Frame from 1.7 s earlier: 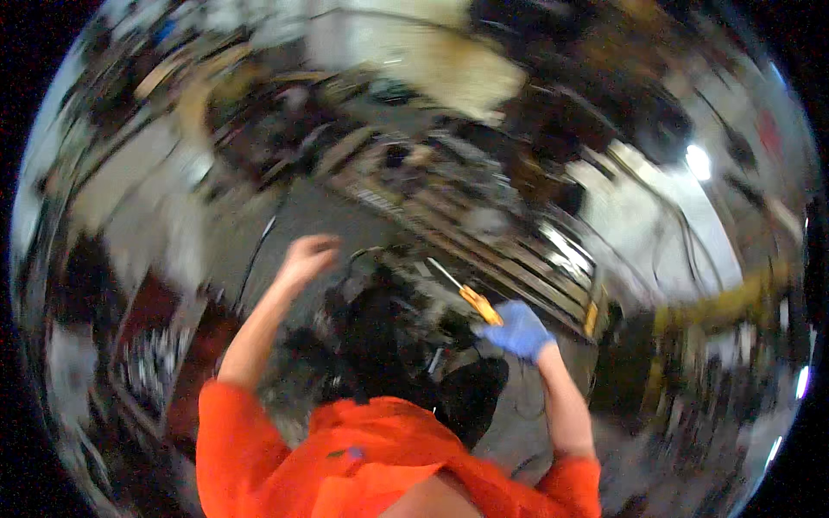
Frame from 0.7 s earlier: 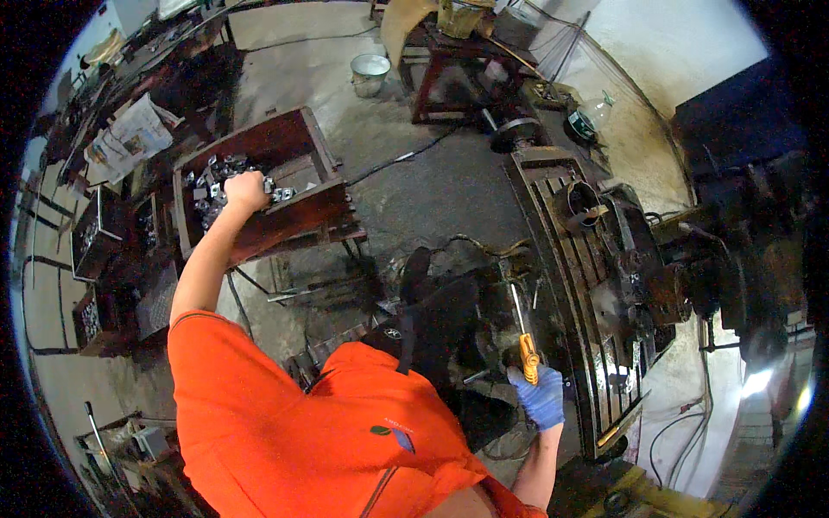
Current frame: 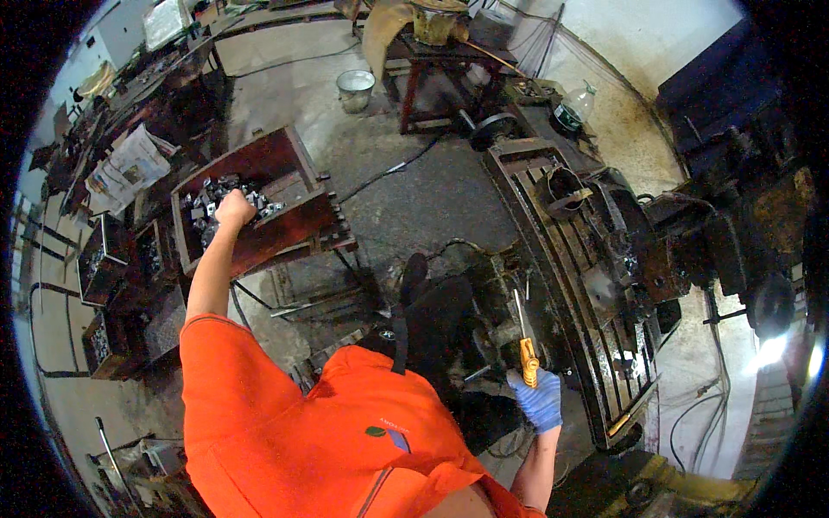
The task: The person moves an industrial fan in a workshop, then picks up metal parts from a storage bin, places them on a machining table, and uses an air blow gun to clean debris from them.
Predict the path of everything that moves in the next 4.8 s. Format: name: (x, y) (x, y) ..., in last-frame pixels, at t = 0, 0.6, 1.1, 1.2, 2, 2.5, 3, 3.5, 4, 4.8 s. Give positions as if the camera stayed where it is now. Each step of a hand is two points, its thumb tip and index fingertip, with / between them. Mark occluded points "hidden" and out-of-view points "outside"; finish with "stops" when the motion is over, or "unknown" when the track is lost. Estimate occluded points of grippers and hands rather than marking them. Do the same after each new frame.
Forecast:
yellow air blow gun: (528, 359) (498, 345) (601, 379) (611, 382) (571, 375) stops
long drill press feed lever: hidden hidden hidden hidden hidden hidden (751, 429) (742, 424) (736, 428) (725, 431)
small shiny metal block: (246, 198) (354, 165) (588, 276) (606, 283) (618, 282) (616, 276) (616, 277) (614, 277) (613, 276) hidden
left hand: (247, 206)/(241, 201) (351, 163)/(348, 168) (585, 286)/(583, 275) (598, 288)/(602, 279) (610, 286)/(616, 278) (610, 278)/(615, 263) (613, 282)/(610, 268) (611, 281)/(605, 267) (611, 281)/(606, 268) (593, 274)/(600, 267)
right hand: (508, 376)/(521, 382) (487, 367)/(498, 360) (582, 385)/(585, 384) (592, 380)/(597, 378) (559, 416)/(561, 416) unknown

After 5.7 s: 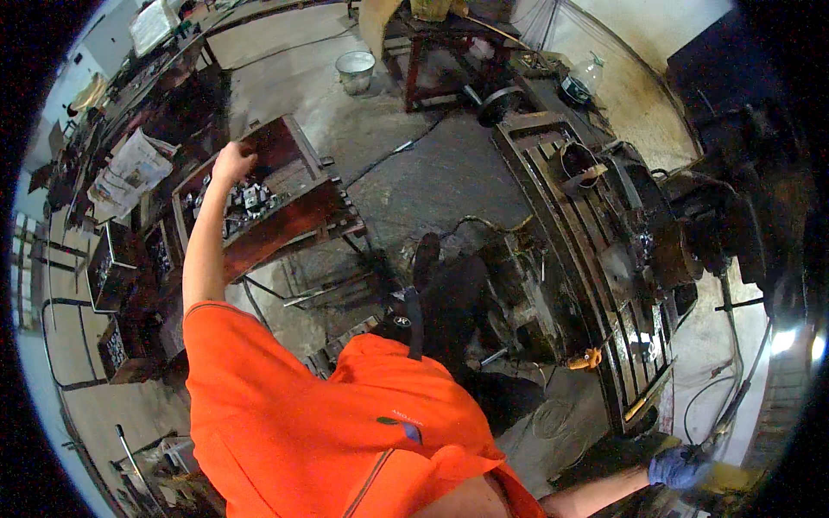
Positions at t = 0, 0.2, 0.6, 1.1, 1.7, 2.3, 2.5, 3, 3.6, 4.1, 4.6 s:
yellow air blow gun: (588, 360) (588, 360) (588, 360) (588, 360) (588, 360) (577, 354) (591, 361) (628, 313) (625, 372) (596, 357) (588, 358)
long drill press feed lever: (720, 427) (723, 427) (725, 444) (745, 426) hidden hidden hidden hidden hidden hidden hidden
small shiny metal block: hidden hidden (255, 188) (250, 174) (489, 175) (515, 205) (503, 196) (532, 242) (619, 265) (618, 259) (635, 263)
left hand: (256, 156)/(250, 151) (256, 194)/(245, 187) (261, 194)/(251, 183) (250, 166)/(246, 158) (479, 159)/(478, 155) (517, 193)/(518, 183) (508, 184)/(510, 175) (536, 230)/(545, 221) (613, 263)/(624, 264) (610, 261)/(621, 258) (627, 267)/(630, 261)
right hand: (703, 446)/(710, 451) (708, 448)/(711, 453) (708, 457)/(720, 460) (731, 463)/(735, 453) unknown

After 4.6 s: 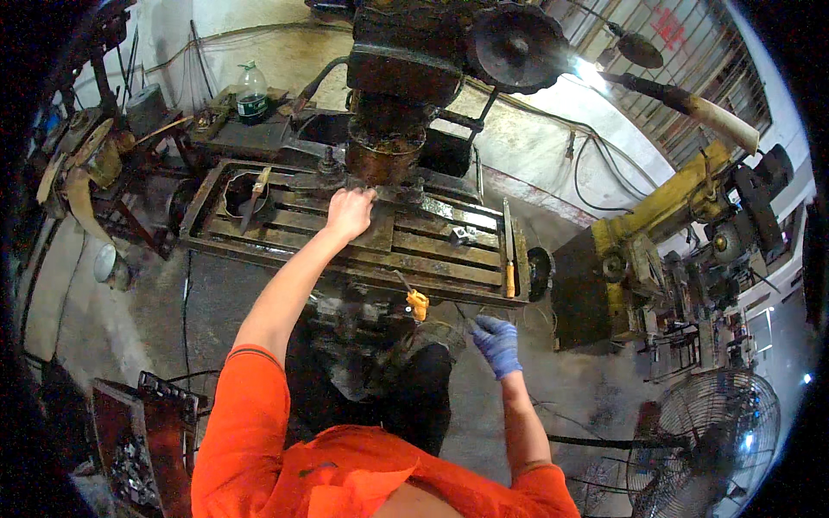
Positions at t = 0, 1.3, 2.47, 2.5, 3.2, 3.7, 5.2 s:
long drill press feed lever: (693, 105) (615, 197) (616, 203) (617, 205) (603, 212) (591, 221) (651, 194)
wooden-handled oil brush: (255, 196) (255, 196) (330, 202) (336, 200) (356, 203) (364, 212) (365, 204)
left hand: (369, 205)/(367, 197) (370, 200)/(353, 199) (316, 209)/(319, 205) (321, 206)/(323, 201) (342, 212)/(343, 207) (343, 224)/(345, 213) (343, 212)/(344, 208)
right hand: (469, 326)/(475, 319) (665, 259)/(640, 234) (658, 261)/(635, 237) (660, 259)/(635, 236) (642, 265)/(626, 232) (625, 278)/(599, 254) (691, 231)/(671, 199)

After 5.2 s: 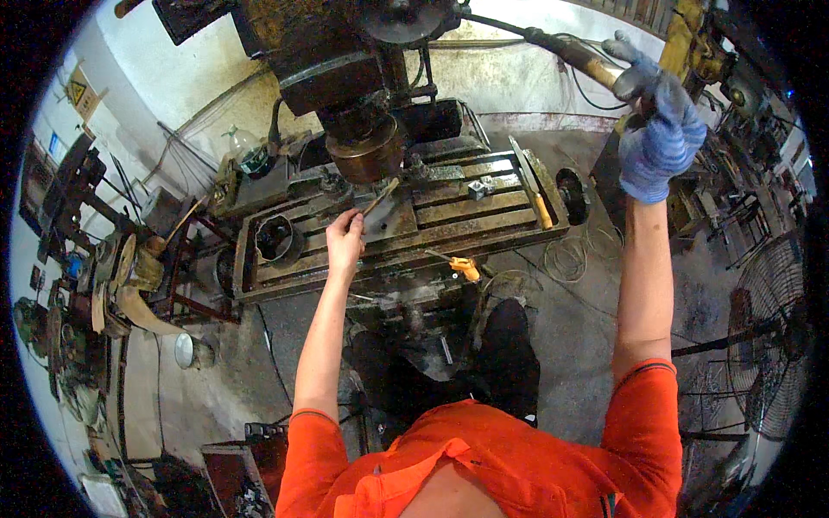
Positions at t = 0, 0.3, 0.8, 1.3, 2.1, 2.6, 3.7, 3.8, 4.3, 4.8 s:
yellow air blow gun: (464, 268) (464, 268) (464, 268) (464, 268) (419, 219) (455, 245) (413, 330) (413, 330) (379, 365) (431, 283)
long drill press feed lever: (589, 62) (610, 9) outside stops
wooden-handled oil brush: (378, 199) (373, 197) (321, 213) (284, 229) (281, 237) stops
small shiny metal block: hidden hidden hidden hidden hidden hidden hidden hidden (230, 414) (340, 281)
left hand: (360, 215)/(361, 211) (361, 209)/(361, 205) (315, 228)/(311, 220) (289, 255)/(277, 246) (288, 340)/(284, 329) (300, 349)/(297, 337) (257, 493)/(253, 486) (259, 491)/(258, 487) (217, 420)/(220, 414) (343, 283)/(339, 275)
right hand: (666, 82)/(631, 59) (664, 12)/outside (658, 51)/(653, 19) (474, 276)/(476, 270) (427, 238)/(445, 230) (457, 272)/(479, 261) (425, 356)/(434, 343) (425, 355)/(432, 341) (390, 387)/(393, 366) (437, 308)/(450, 293)

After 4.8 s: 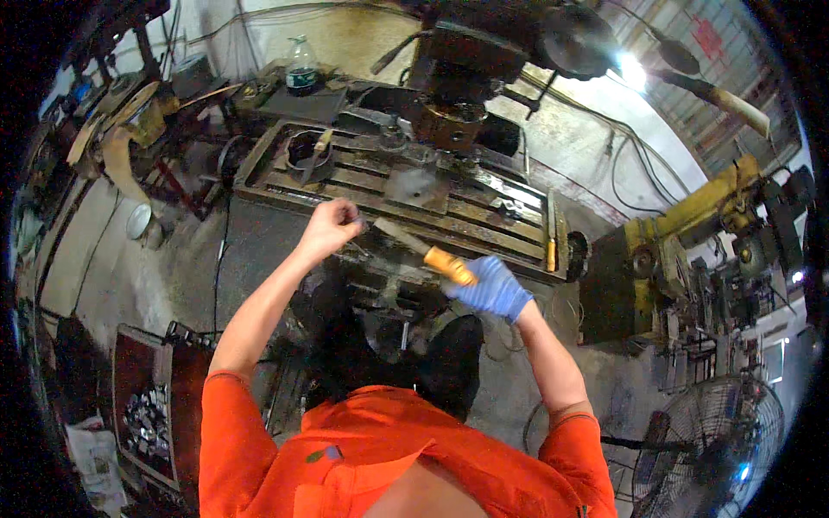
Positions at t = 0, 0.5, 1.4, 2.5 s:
yellow air blow gun: (447, 264) (470, 263) (461, 268) (461, 268)
long drill press feed lever: (716, 96) (716, 96) (716, 96) (653, 182)
small shiny metal block: (355, 221) (420, 181) (421, 161) (417, 160)
left hand: (357, 225)/(356, 216) (412, 188)/(417, 176) (419, 168)/(416, 154) (418, 167)/(408, 157)
right hand: (443, 289)/(456, 282) (460, 270)/(470, 265) (707, 157)/(706, 139) (687, 232)/(671, 209)

